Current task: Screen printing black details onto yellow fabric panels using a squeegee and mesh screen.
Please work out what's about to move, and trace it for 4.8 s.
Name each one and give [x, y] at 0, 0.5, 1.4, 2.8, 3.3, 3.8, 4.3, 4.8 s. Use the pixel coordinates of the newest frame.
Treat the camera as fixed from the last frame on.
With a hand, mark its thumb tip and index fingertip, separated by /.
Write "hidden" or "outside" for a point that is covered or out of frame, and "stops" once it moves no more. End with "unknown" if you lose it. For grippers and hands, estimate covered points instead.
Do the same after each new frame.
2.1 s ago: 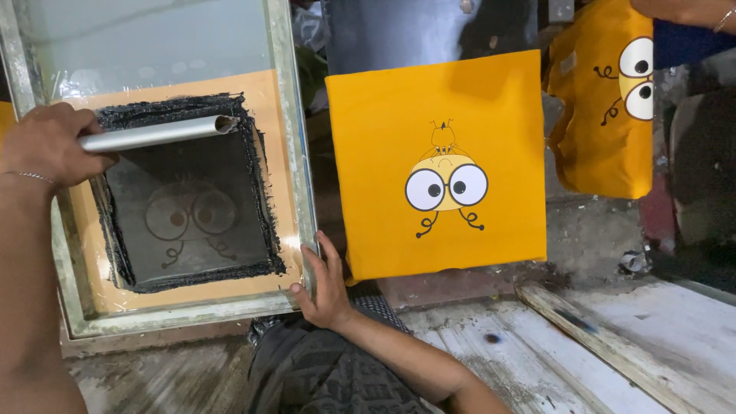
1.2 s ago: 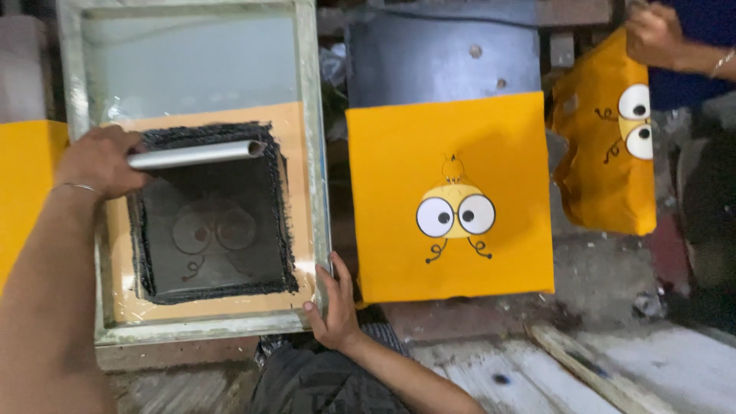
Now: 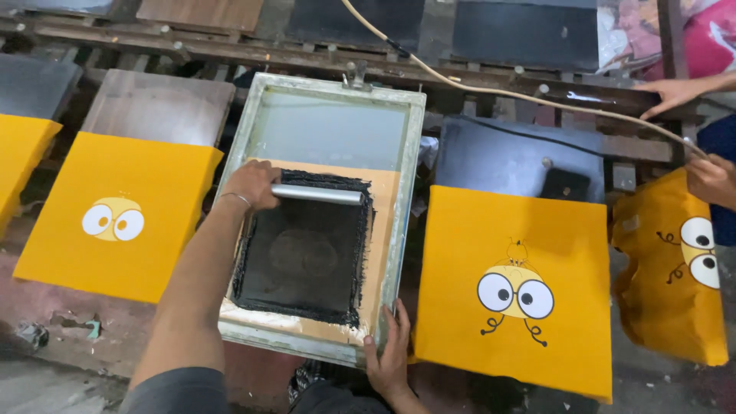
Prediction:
metal-framed mesh printing screen: [322, 209] [310, 209] [305, 211] [308, 211] [308, 211] [308, 211] [302, 210] [294, 191]
right hand: [370, 333]/[383, 305] [366, 333]/[393, 305] [356, 325]/[388, 304] [357, 324]/[388, 304] [359, 325]/[388, 304] [360, 324]/[389, 305] [358, 330]/[381, 308] [358, 330]/[383, 310]

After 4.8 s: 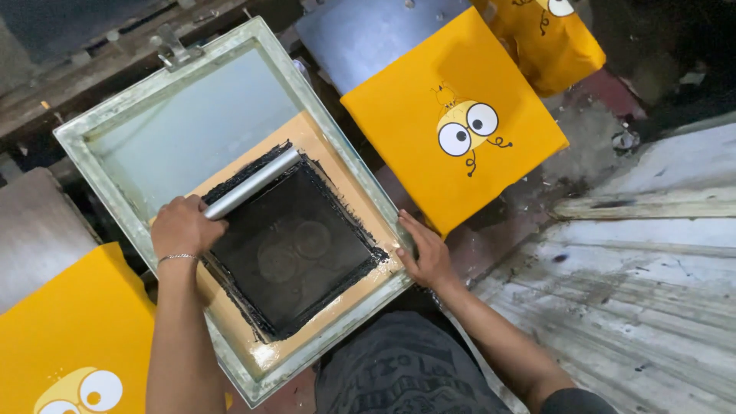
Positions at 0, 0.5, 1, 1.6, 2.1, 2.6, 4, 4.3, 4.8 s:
metal-framed mesh printing screen: [236, 198] [237, 192] [239, 191] [251, 154] [286, 146] [285, 149] stops
aluminium-handled squeegee: [243, 192] [242, 190] [242, 190] [232, 202] [199, 234] [184, 249] [196, 243] [197, 243] [207, 234]
left hand: [224, 224]/[208, 215] [228, 224]/[208, 218] [227, 224]/[208, 218] [216, 233]/[203, 220] [190, 262]/[179, 247] [180, 273]/[167, 252] [190, 269]/[176, 254] [190, 269]/[177, 252] [199, 261]/[184, 248]
right hand: [396, 248]/[398, 219] [399, 247]/[401, 219] [402, 247]/[403, 219] [408, 233]/[410, 208] [425, 212]/[410, 203] [425, 213]/[406, 209] [428, 213]/[408, 213] [428, 213]/[407, 214] [432, 208]/[408, 209]

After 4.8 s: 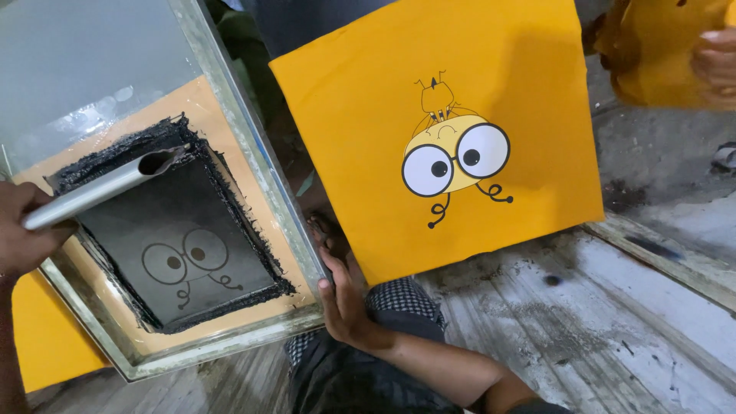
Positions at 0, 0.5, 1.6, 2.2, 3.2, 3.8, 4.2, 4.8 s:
metal-framed mesh printing screen: [113, 167] [110, 167] [108, 165] [106, 164] [155, 151] [124, 163] [104, 169] [113, 165]
aluminium-handled squeegee: [92, 193] [92, 193] [93, 192] [100, 188] [126, 171] [109, 167] [98, 169] [96, 170]
left hand: [74, 227]/[56, 210] [77, 227]/[60, 211] [76, 228]/[57, 206] [80, 223]/[58, 204] [83, 205]/[65, 176] [73, 203]/[63, 180] [60, 208]/[56, 185] [61, 209]/[56, 187]
right hand: [326, 282]/[320, 249] [325, 282]/[320, 249] [324, 282]/[321, 249] [321, 280]/[320, 249] [311, 271]/[320, 244] [315, 267]/[320, 266] [301, 277]/[318, 251] [311, 269]/[320, 263]

